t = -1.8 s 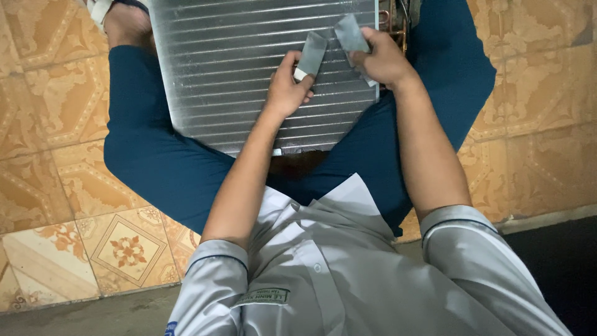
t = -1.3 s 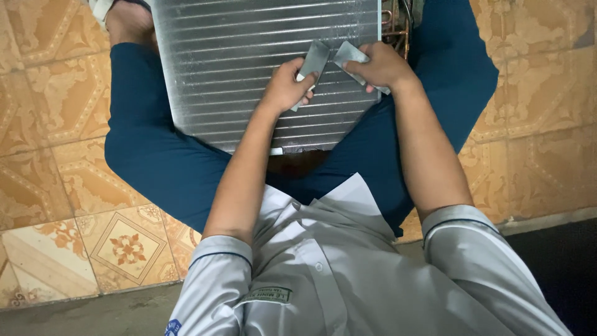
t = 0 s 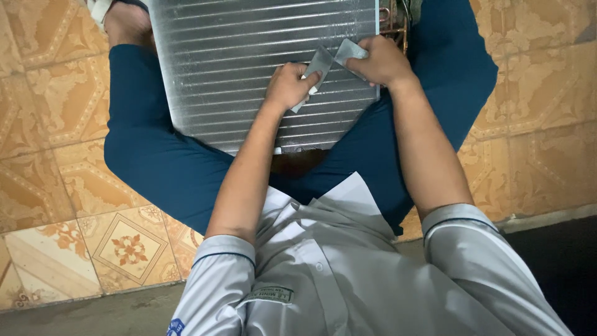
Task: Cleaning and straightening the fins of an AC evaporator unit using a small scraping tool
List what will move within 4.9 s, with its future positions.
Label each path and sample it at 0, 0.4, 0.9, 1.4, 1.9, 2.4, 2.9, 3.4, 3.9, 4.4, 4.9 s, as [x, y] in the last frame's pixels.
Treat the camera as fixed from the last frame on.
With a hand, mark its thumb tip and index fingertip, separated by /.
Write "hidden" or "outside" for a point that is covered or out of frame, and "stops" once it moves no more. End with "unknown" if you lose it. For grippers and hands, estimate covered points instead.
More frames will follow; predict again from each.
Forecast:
flat gray scraper: [358, 61] [357, 60] [354, 60] [353, 59] [358, 60] [355, 59] [356, 63] [367, 48] [358, 60] stops
left hand: [317, 74]/[313, 87] [316, 76]/[312, 87] [317, 75]/[313, 83] [320, 79]/[321, 74] [323, 79]/[322, 80] [323, 76]/[325, 77] [325, 80]/[328, 81] [318, 68]/[319, 79] [322, 76]/[317, 72] stops
right hand: [348, 66]/[356, 63] [348, 64]/[359, 54] [347, 65]/[357, 58] [346, 63]/[356, 54] [351, 66]/[362, 56] [347, 59]/[360, 54] [349, 64]/[361, 62] [362, 47]/[366, 44] [352, 59]/[361, 59] [349, 63]/[361, 58] [349, 62]/[361, 53]

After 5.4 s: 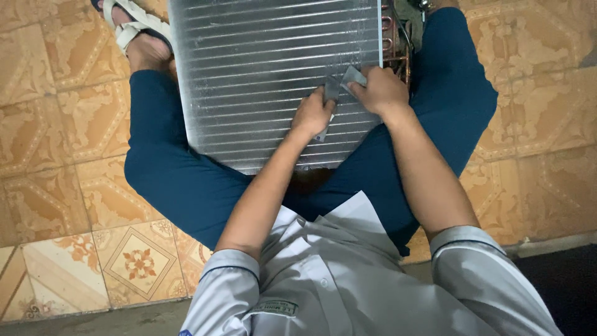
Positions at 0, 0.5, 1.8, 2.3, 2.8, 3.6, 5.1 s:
flat gray scraper with blue mark: [328, 104] [326, 105] [219, 117] [284, 118] [315, 106] [327, 94] [327, 96]
flat gray scraper: [360, 87] [359, 87] [350, 93] [354, 84] [364, 83] [362, 74] [361, 77]
left hand: [332, 104]/[324, 94] [330, 101]/[324, 92] [223, 117]/[205, 100] [287, 127]/[279, 105] [320, 102]/[315, 91] [331, 84]/[327, 73] [331, 88]/[326, 72]
right hand: [354, 86]/[363, 82] [353, 86]/[362, 82] [353, 103]/[343, 92] [349, 92]/[348, 74] [355, 80]/[364, 72] [355, 74]/[359, 58] [355, 77]/[359, 59]

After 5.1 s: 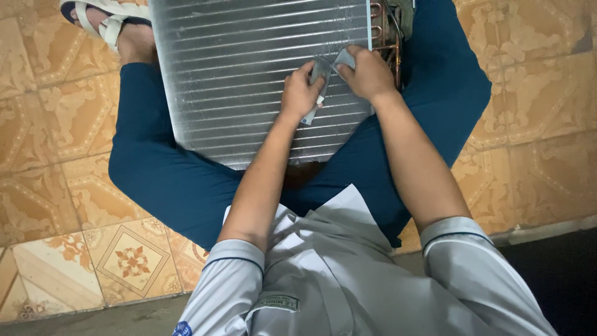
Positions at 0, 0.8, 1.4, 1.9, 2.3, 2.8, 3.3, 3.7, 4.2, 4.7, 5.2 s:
flat gray scraper: [351, 68] [350, 67] [351, 67] [343, 69] [356, 65] [355, 65] [356, 65] [354, 66] [353, 67] [366, 58] [356, 64]
right hand: [344, 68]/[349, 50] [343, 68]/[347, 52] [341, 68]/[349, 49] [329, 70]/[335, 58] [348, 68]/[353, 50] [347, 69]/[353, 48] [347, 68]/[349, 54] [347, 69]/[351, 49] [345, 71]/[349, 53] [357, 60]/[365, 41] [348, 68]/[352, 45]

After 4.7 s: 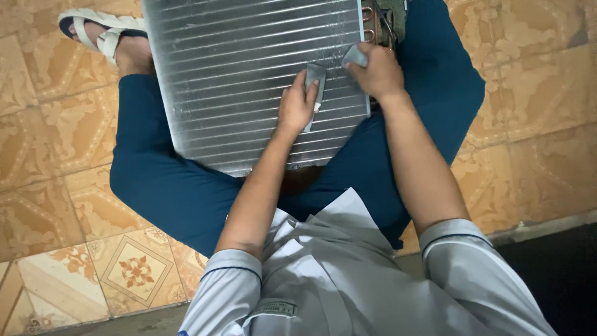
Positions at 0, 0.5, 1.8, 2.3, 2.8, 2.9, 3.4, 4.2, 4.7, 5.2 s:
flat gray scraper: [360, 64] [351, 71] [346, 73] [352, 66] [347, 69] [347, 70] [344, 72] [351, 66] [346, 69] [343, 71]
right hand: [352, 66]/[358, 48] [342, 74]/[346, 52] [341, 73]/[341, 57] [343, 67]/[351, 47] [339, 73]/[343, 55] [340, 71]/[345, 51] [337, 72]/[340, 53] [343, 65]/[349, 45] [338, 71]/[341, 51] [338, 73]/[339, 56]

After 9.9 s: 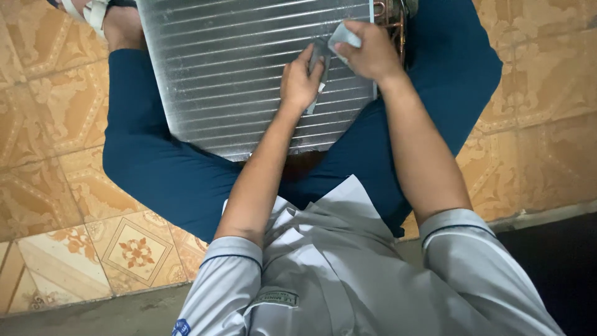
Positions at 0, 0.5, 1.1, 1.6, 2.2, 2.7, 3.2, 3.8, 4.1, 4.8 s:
flat gray scraper with blue mark: [316, 75] [314, 75] [316, 77] [319, 76] [320, 76] [311, 80] [305, 93] [309, 89] stops
flat gray scraper: [350, 46] [357, 46] [364, 46] [366, 48] [369, 31] [372, 50] [352, 64] stops
left hand: [319, 61]/[316, 46] [316, 61]/[312, 47] [318, 65]/[311, 48] [321, 70]/[317, 51] [321, 69]/[318, 51] [314, 70]/[312, 52] [316, 77]/[306, 77] [320, 74]/[313, 70] [320, 73]/[315, 69] [320, 73]/[315, 64]
right hand: [340, 47]/[346, 24] [350, 49]/[355, 29] [360, 50]/[359, 29] [359, 51]/[363, 31] [366, 37]/[373, 8] [361, 47]/[371, 39] [338, 59]/[354, 67] [340, 67]/[350, 72] [340, 66]/[352, 63] [338, 68]/[352, 68]

